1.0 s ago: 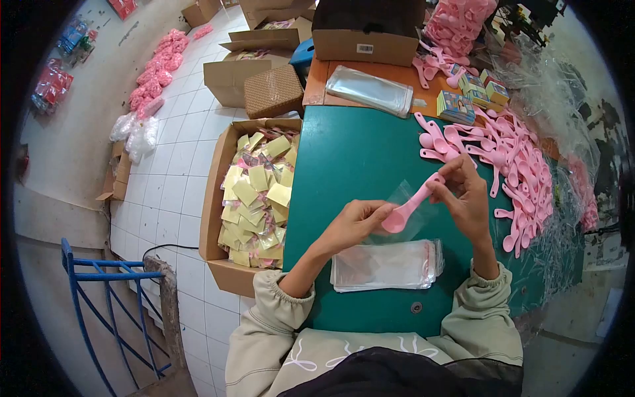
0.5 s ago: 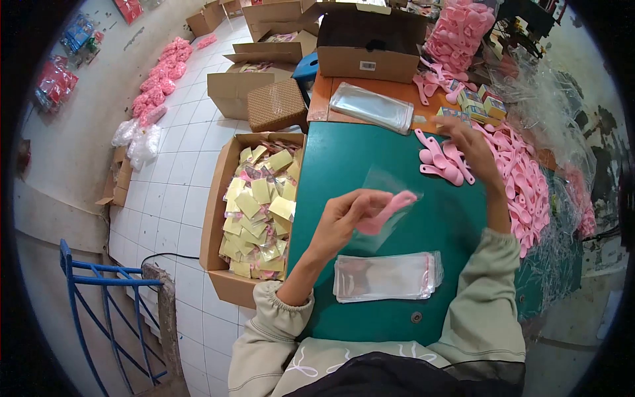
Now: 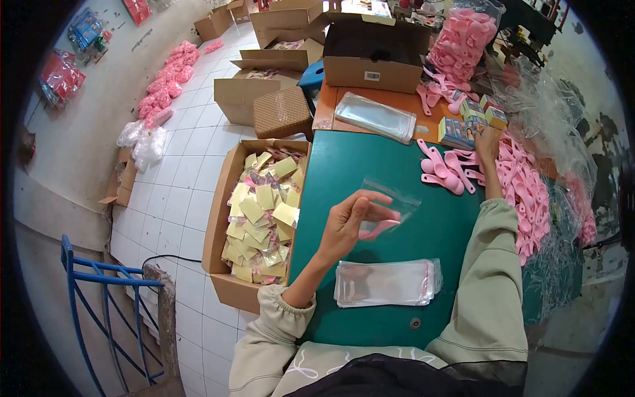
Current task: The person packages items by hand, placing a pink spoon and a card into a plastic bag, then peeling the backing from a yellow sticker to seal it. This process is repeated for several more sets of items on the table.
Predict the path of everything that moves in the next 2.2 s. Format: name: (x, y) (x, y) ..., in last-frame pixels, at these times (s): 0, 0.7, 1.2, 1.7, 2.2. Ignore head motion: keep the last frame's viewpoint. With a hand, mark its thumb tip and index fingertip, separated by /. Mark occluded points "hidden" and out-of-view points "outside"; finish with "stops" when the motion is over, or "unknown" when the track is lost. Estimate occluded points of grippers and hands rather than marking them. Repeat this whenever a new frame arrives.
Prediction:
pink plastic spoon: (378, 228) (374, 245) (377, 259) (372, 252) (376, 253)
clear plastic bag: (385, 209) (385, 232) (388, 250) (384, 240) (385, 243)
colorful picture card: (474, 119) (419, 215) (401, 244) (397, 235) (396, 239)
left hand: (365, 198)/(387, 202) (386, 212)/(390, 219) (397, 234)/(403, 210) (388, 224)/(388, 222) (393, 232)/(396, 204)
right hand: (475, 130)/(478, 126) (436, 207)/(440, 197) (411, 245)/(407, 235) (408, 232)/(401, 228) (400, 243)/(404, 233)

